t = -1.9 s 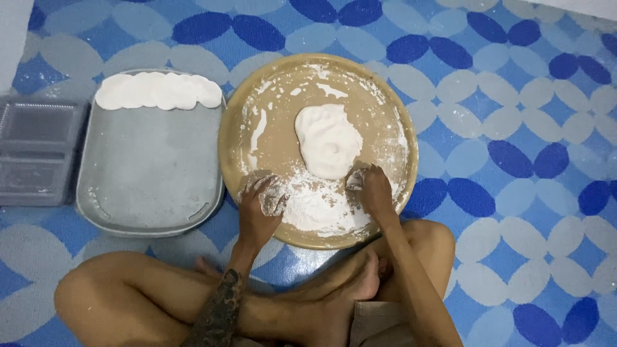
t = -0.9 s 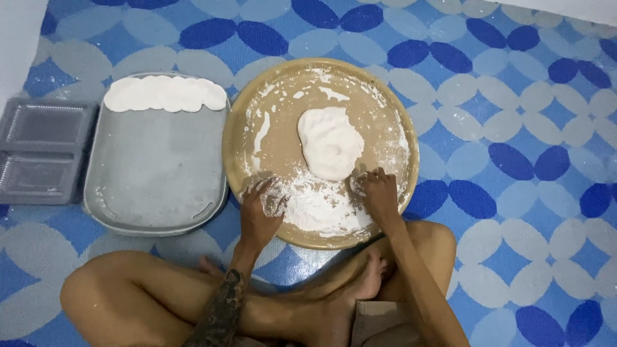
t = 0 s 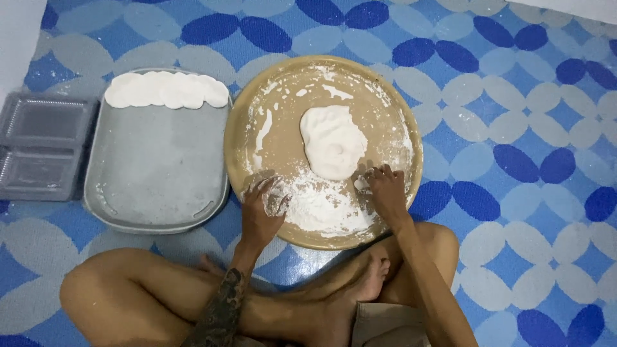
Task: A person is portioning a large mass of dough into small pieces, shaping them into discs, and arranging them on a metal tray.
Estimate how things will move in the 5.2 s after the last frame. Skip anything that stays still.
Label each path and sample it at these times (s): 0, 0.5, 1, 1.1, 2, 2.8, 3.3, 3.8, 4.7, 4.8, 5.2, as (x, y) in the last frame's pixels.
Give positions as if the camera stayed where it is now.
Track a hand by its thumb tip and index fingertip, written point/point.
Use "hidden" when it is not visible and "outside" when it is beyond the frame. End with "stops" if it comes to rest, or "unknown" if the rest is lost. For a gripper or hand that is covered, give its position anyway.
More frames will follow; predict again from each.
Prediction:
small white dough piece: (362, 183) (364, 179) (364, 180) (365, 180) (338, 191) (326, 185) (324, 184) (324, 187) (323, 183) stops
right hand: (366, 195)/(365, 180) (368, 190)/(371, 179) (376, 181)/(372, 177) (376, 184)/(372, 178) (340, 203)/(342, 193) (332, 199)/(327, 196) (336, 196)/(327, 192) (325, 202)/(322, 192) (328, 204)/(325, 194) (327, 203)/(326, 196) (337, 194)/(326, 188)

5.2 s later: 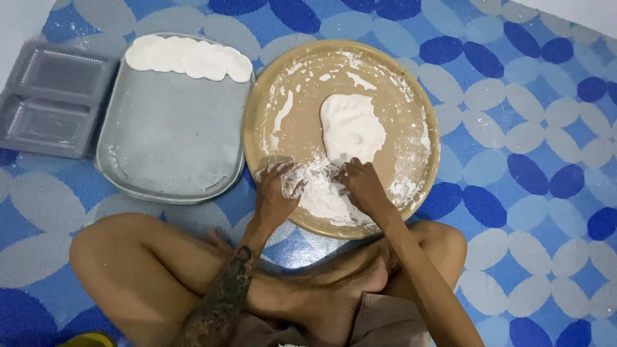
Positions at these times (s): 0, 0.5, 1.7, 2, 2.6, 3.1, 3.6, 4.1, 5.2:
small white dough piece: (338, 173) (367, 181) (366, 186) (363, 185) (356, 181) (349, 172) (329, 176) (332, 177) (334, 178)
left hand: (302, 182)/(293, 167) (303, 184)/(295, 169) (304, 187)/(296, 170) (305, 187)/(296, 170) (304, 186)/(295, 168) (315, 186)/(306, 168) (319, 188)/(322, 176) (319, 188)/(319, 171) (319, 188)/(314, 169)
right hand: (352, 188)/(341, 181) (359, 194)/(366, 178) (365, 196)/(368, 181) (362, 197)/(367, 182) (353, 192)/(359, 180) (353, 186)/(361, 174) (339, 196)/(341, 184) stops

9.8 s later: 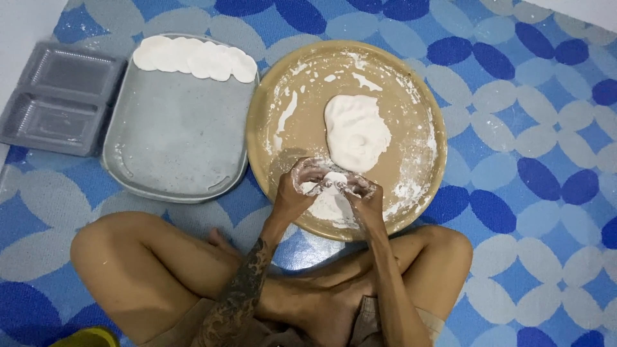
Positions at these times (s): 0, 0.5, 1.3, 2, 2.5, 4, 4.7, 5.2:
left hand: (324, 187)/(318, 165) (325, 190)/(319, 166) (323, 186)/(314, 168) (326, 186)/(315, 160) (323, 184)/(318, 171) (320, 188)/(322, 178) stops

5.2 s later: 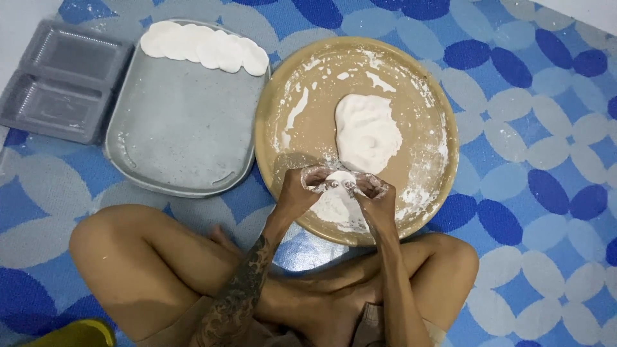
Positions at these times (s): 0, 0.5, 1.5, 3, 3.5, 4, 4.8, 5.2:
small white dough piece: (341, 180) (341, 181) (342, 179) (331, 174) (261, 97) (244, 52) (243, 72) (243, 72)
left hand: (330, 186)/(332, 174) (330, 184)/(330, 176) (325, 184)/(326, 168) (311, 177)/(316, 166) (252, 99)/(250, 88) (226, 35)/(227, 31) (326, 124)/(324, 104) (355, 157)/(359, 124)
right hand: (352, 191)/(355, 176) (354, 193)/(353, 180) (352, 194)/(355, 177) (334, 180)/(336, 169) (266, 104)/(270, 104) (265, 51)/(265, 49) (357, 111)/(364, 104) (374, 118)/(378, 114)

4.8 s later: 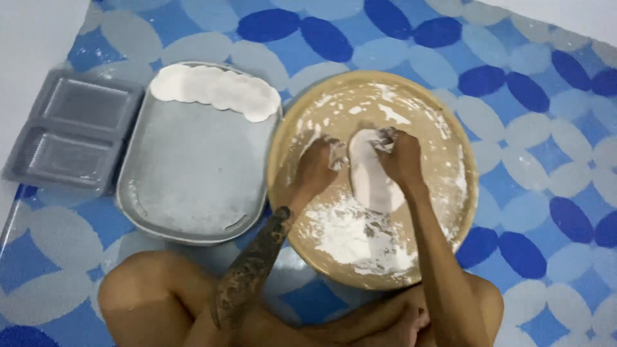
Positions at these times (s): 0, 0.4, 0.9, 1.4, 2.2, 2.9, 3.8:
small white dough piece: hidden hidden (393, 137) (402, 141) (413, 150) (418, 154) (422, 175)
left hand: (343, 163)/(341, 143) (374, 192)/(377, 159) (376, 189)/(376, 159) (376, 186)/(376, 159) (373, 186)/(374, 159) (377, 187)/(377, 160) (404, 181)/(408, 175)
right hand: (375, 146)/(381, 139) (392, 148)/(397, 142) (386, 146)/(391, 142) (397, 150)/(398, 146) (413, 157)/(417, 147) (420, 153)/(422, 153) (430, 180)/(432, 177)

